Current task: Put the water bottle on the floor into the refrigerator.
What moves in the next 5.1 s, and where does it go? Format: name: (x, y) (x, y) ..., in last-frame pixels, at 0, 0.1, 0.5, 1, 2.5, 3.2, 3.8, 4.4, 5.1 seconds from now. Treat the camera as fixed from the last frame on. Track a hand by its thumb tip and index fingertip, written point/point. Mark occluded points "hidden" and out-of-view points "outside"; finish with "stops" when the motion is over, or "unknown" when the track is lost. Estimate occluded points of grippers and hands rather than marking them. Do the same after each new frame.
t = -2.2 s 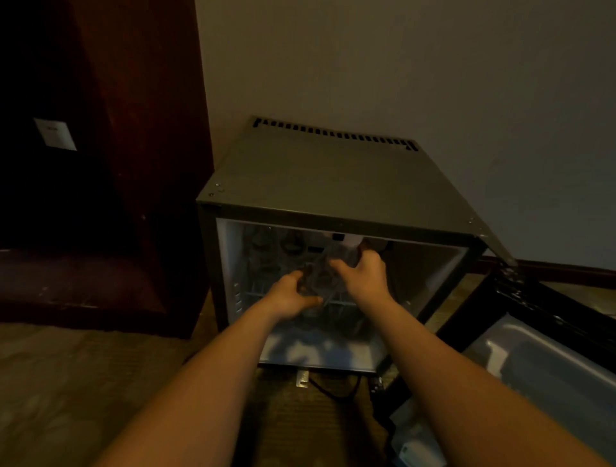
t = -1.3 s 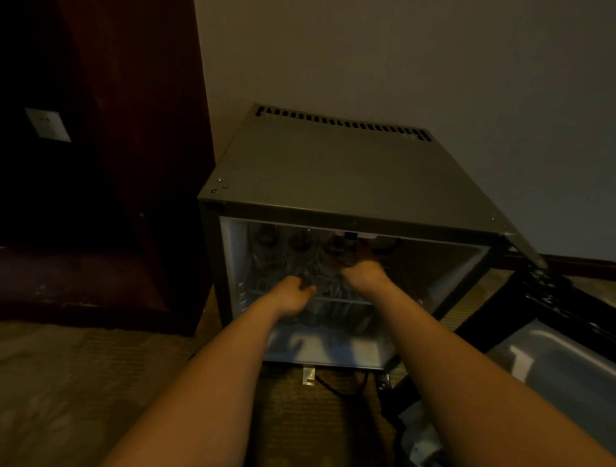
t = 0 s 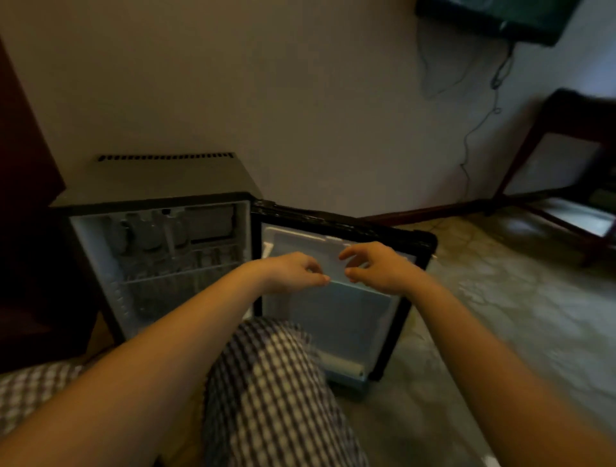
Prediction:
clear water bottle with white cap: hidden hidden outside outside (322, 227) (201, 237) (210, 249) (204, 243) (205, 234)
left hand: (331, 276)/(325, 274) (369, 295)/(358, 291) (498, 466)/(476, 454) outside (332, 258)/(325, 220) (213, 246)/(213, 241) (205, 268)/(207, 263) (205, 259)/(208, 257) (200, 258)/(201, 260)
right hand: (344, 271)/(337, 259) (385, 291)/(376, 277) outside/(501, 450) outside (327, 180)/(335, 185) (200, 219)/(207, 209) (206, 240)/(219, 234) (198, 229)/(210, 229) (205, 245)/(213, 241)

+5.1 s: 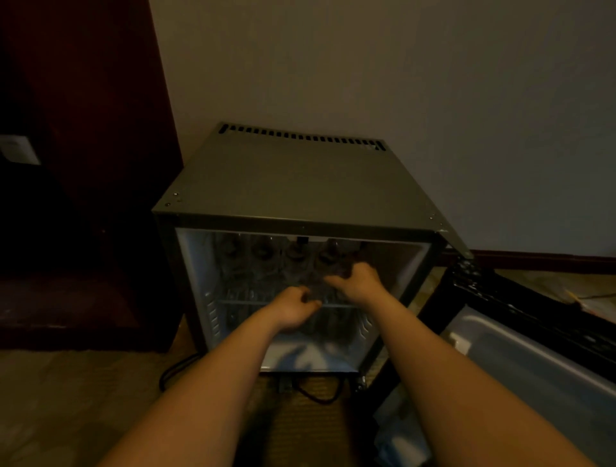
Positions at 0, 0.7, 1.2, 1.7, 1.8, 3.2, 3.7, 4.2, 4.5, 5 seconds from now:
clear water bottle with white cap: hidden hidden outside outside outside hidden outside (380, 340) (350, 311) (356, 291)
left hand: (319, 300)/(315, 295) (406, 384)/(386, 379) outside unknown
right hand: (327, 279)/(335, 270) (443, 386)/(432, 365) outside unknown

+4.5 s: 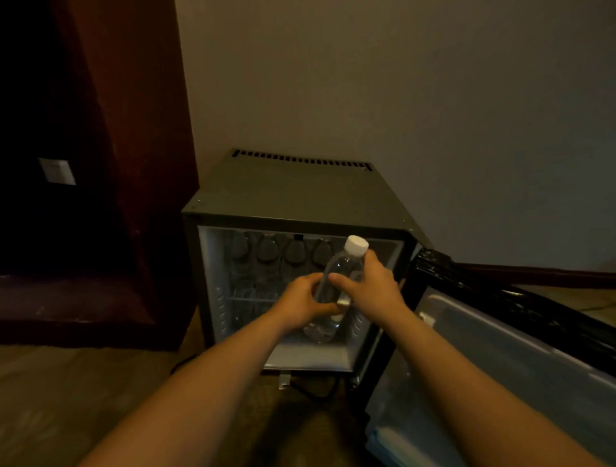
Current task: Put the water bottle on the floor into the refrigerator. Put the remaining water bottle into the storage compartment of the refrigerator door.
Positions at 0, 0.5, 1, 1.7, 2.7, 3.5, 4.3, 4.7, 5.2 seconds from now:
clear water bottle with white cap: (336, 291) (345, 286) (350, 282) (349, 281) (347, 256) stops
left hand: (342, 306)/(340, 281) (338, 298)/(331, 284) (342, 302)/(344, 288) (336, 298)/(337, 293) (460, 367)/(444, 359) outside outside unknown
right hand: (330, 273)/(349, 255) (337, 268)/(354, 254) (358, 267)/(363, 265) (346, 264)/(355, 258) (475, 357)/(464, 346) outside unknown

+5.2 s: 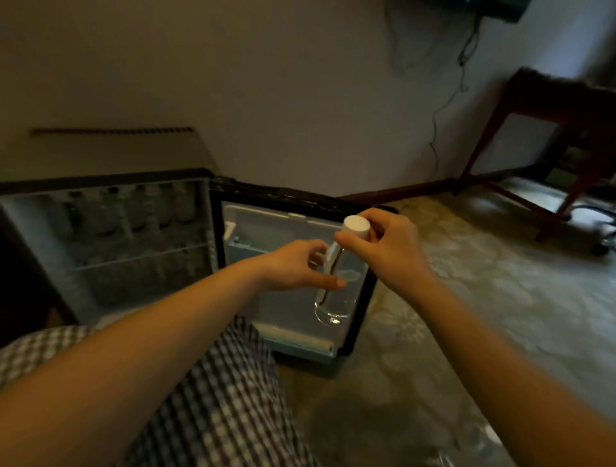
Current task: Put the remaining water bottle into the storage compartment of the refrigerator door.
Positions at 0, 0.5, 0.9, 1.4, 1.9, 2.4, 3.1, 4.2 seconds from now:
clear water bottle with white cap: (342, 272) (249, 255) (240, 286) (240, 302) (243, 311) (243, 308) stops
left hand: (345, 282)/(339, 256) (260, 270)/(248, 251) (238, 293)/(230, 290) (229, 297)/(233, 295) (229, 297)/(233, 300) (240, 284)/(236, 288) (408, 399)/(403, 401) outside/(427, 466)
right hand: (332, 234)/(346, 233) (232, 222)/(251, 226) (230, 265)/(241, 261) (234, 284)/(241, 281) (238, 293)/(246, 292) (257, 303)/(258, 297) (455, 437)/(444, 417) (482, 466)/(491, 464)

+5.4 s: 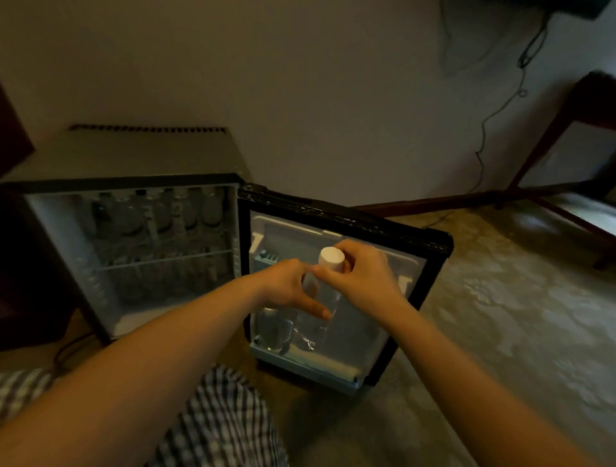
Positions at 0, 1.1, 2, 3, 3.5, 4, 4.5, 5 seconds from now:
clear water bottle with white cap: (317, 301) (288, 329) (291, 330) (297, 331) stops
clear water bottle with white cap: outside outside outside outside outside outside (493, 438) (406, 326)
left hand: (335, 318)/(324, 295) (270, 332)/(282, 323) (284, 338)/(287, 322) (495, 457)/(467, 464) outside outside outside/(515, 420) (437, 345)/(427, 312)
right hand: (311, 265)/(326, 267) (279, 315)/(287, 302) (291, 332)/(299, 314) outside outside outside (509, 394)/(539, 418) (423, 297)/(430, 288)

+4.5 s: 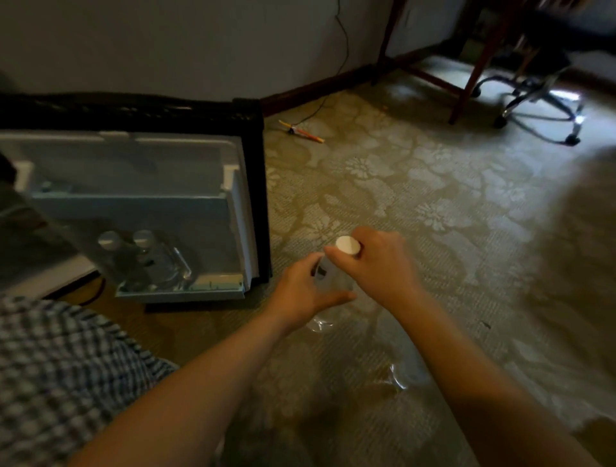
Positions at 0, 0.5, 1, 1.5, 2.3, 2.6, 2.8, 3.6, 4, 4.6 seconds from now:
clear water bottle with white cap: (332, 284) (199, 213) (143, 215) (170, 251) (174, 256) (179, 260) (180, 264) (191, 257) stops
left hand: (359, 293)/(341, 263) (227, 221)/(224, 190) (157, 227)/(155, 200) (152, 263)/(158, 240) (148, 273)/(157, 237) (156, 280)/(162, 243) (154, 286)/(163, 250) (181, 234)/(185, 218) (308, 290)/(305, 269) (354, 396)/(350, 400)
right hand: (325, 243)/(353, 254) (185, 171)/(197, 158) (121, 183)/(139, 169) (148, 234)/(160, 215) (159, 238)/(170, 224) (164, 244)/(173, 226) (164, 250)/(171, 236) (211, 251)/(209, 241) (334, 265)/(327, 255) (419, 367)/(431, 343)

